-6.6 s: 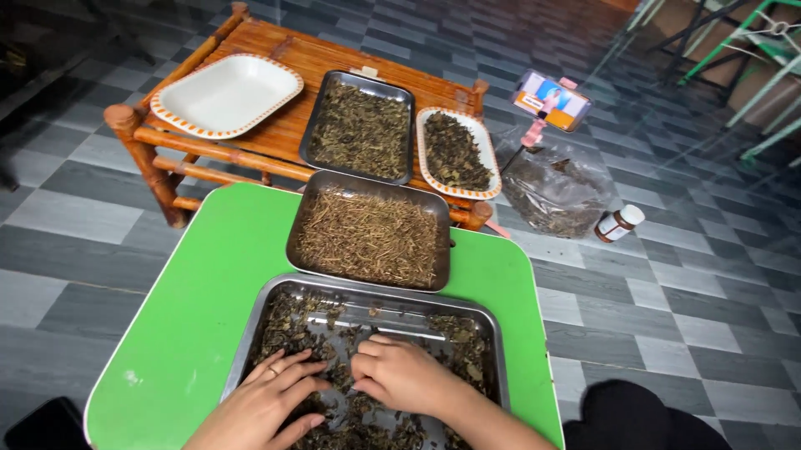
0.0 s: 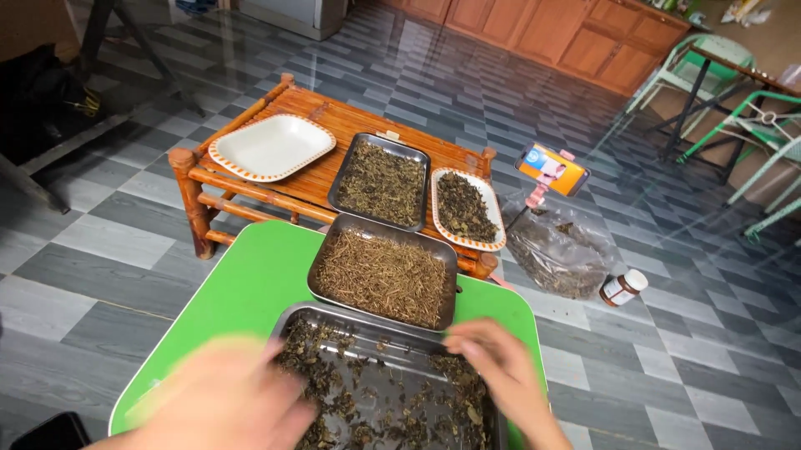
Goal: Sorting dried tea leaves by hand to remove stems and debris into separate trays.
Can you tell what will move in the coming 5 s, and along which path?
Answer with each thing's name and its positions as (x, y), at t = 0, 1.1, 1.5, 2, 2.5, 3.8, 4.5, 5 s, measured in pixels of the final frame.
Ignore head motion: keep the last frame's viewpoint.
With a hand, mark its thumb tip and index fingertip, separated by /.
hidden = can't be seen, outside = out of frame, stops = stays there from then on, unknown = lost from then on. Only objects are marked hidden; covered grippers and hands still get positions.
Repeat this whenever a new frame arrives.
right hand: (472, 354)/(462, 336) (385, 371)/(373, 366) (372, 363)/(364, 352) (378, 362)/(375, 360) (382, 353)/(377, 348) (379, 358)/(380, 355) (375, 376)/(373, 367) (377, 370)/(371, 363)

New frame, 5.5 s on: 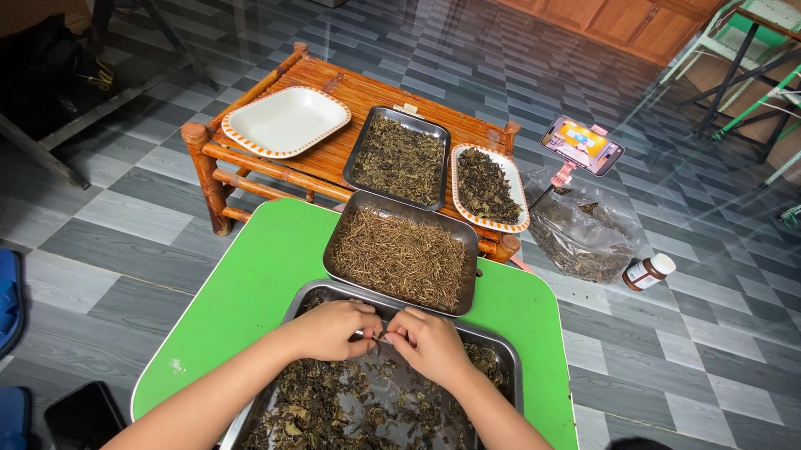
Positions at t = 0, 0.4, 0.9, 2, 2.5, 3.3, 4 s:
thin tea stem: (378, 337) (381, 340) (378, 338) (392, 328) (385, 336) hidden hidden
left hand: (370, 346)/(368, 341) (365, 348)/(374, 340) (364, 345)/(372, 337) (384, 329)/(383, 329) (376, 334)/(375, 335) (355, 290)/(356, 291) (351, 316)/(361, 311)
right hand: (388, 337)/(393, 336) (395, 343)/(400, 345) (387, 341)/(387, 339) (399, 329)/(398, 332) (388, 334)/(389, 341) (366, 373)/(338, 364) (352, 449)/(321, 408)

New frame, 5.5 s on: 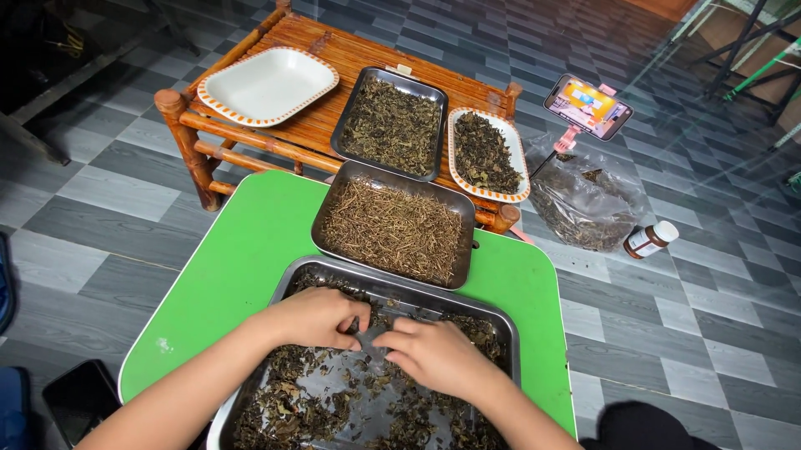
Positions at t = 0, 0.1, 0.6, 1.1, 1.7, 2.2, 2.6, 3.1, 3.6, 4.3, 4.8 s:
unsorted dried tea leaves: (357, 381) (355, 383) (356, 383) (356, 383) (356, 383) (356, 383) (356, 383) (356, 383) (394, 376) (371, 360) (367, 365)
left hand: (355, 348)/(360, 334) (349, 340)/(357, 330) (352, 357)/(351, 338) (357, 338)/(357, 337) (362, 327)/(364, 333) (368, 320)/(372, 326) (411, 420)/(390, 417) (433, 381)/(415, 389) (388, 373)/(400, 361) (324, 364)/(332, 359) (373, 361)/(372, 363)
right hand: (389, 354)/(376, 345) (374, 356)/(362, 344) (373, 342)/(364, 336) (376, 338)/(378, 334) (375, 329)/(383, 324) (380, 321)/(386, 318) (428, 290)/(427, 287) (484, 343)/(476, 334) outside outside (407, 340)/(402, 332)

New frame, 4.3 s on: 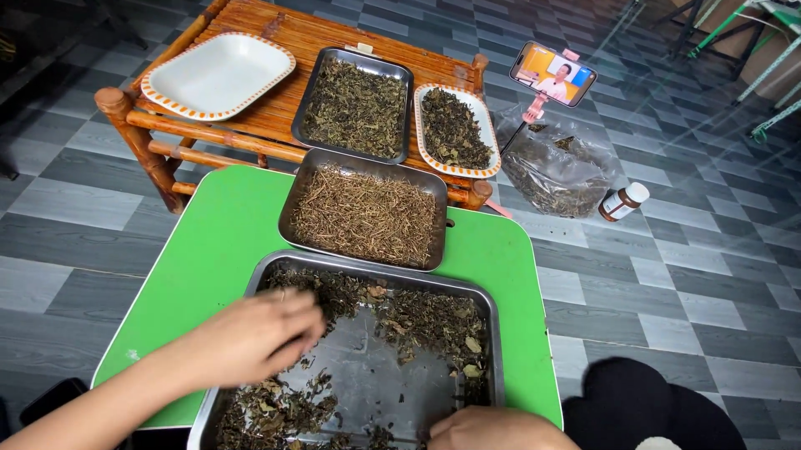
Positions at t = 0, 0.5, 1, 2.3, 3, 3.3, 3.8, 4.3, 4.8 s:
left hand: (300, 360)/(307, 354) (352, 351)/(351, 353) (359, 330)/(368, 323) (373, 321)/(371, 311) (377, 317)/(377, 312) (369, 292)/(372, 288) (340, 257)/(352, 251) (358, 322)/(374, 303) (357, 316)/(357, 310)
right hand: outside (385, 327)/(380, 319) (394, 326)/(384, 322) (395, 322)/(386, 315) (394, 316)/(387, 315) (400, 300)/(391, 297) (403, 296)/(396, 295) (396, 316)/(392, 301) (402, 315)/(393, 311)

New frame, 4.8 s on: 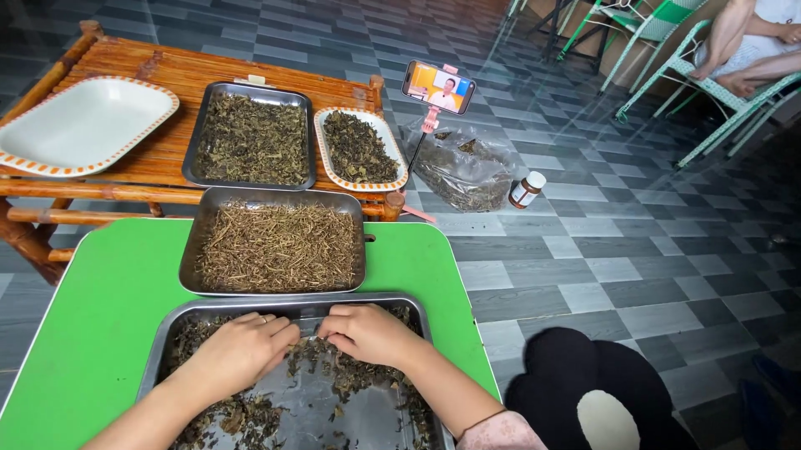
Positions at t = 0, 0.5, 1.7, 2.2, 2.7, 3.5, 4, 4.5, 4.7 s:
left hand: (285, 350)/(284, 344) (295, 343)/(301, 334) (280, 370)/(282, 344) (267, 347)/(281, 335) (271, 342)/(288, 334) (287, 342)/(287, 344) (299, 345)/(292, 347) (290, 338)/(289, 335) (285, 336)/(286, 334)
right hand: (331, 338)/(321, 336) (329, 325)/(315, 323) (320, 354)/(320, 328) (333, 359)/(319, 340) (313, 359)/(311, 338) (307, 359)/(314, 348) (304, 345)/(311, 344) (307, 345)/(315, 343) (313, 337)/(315, 336)

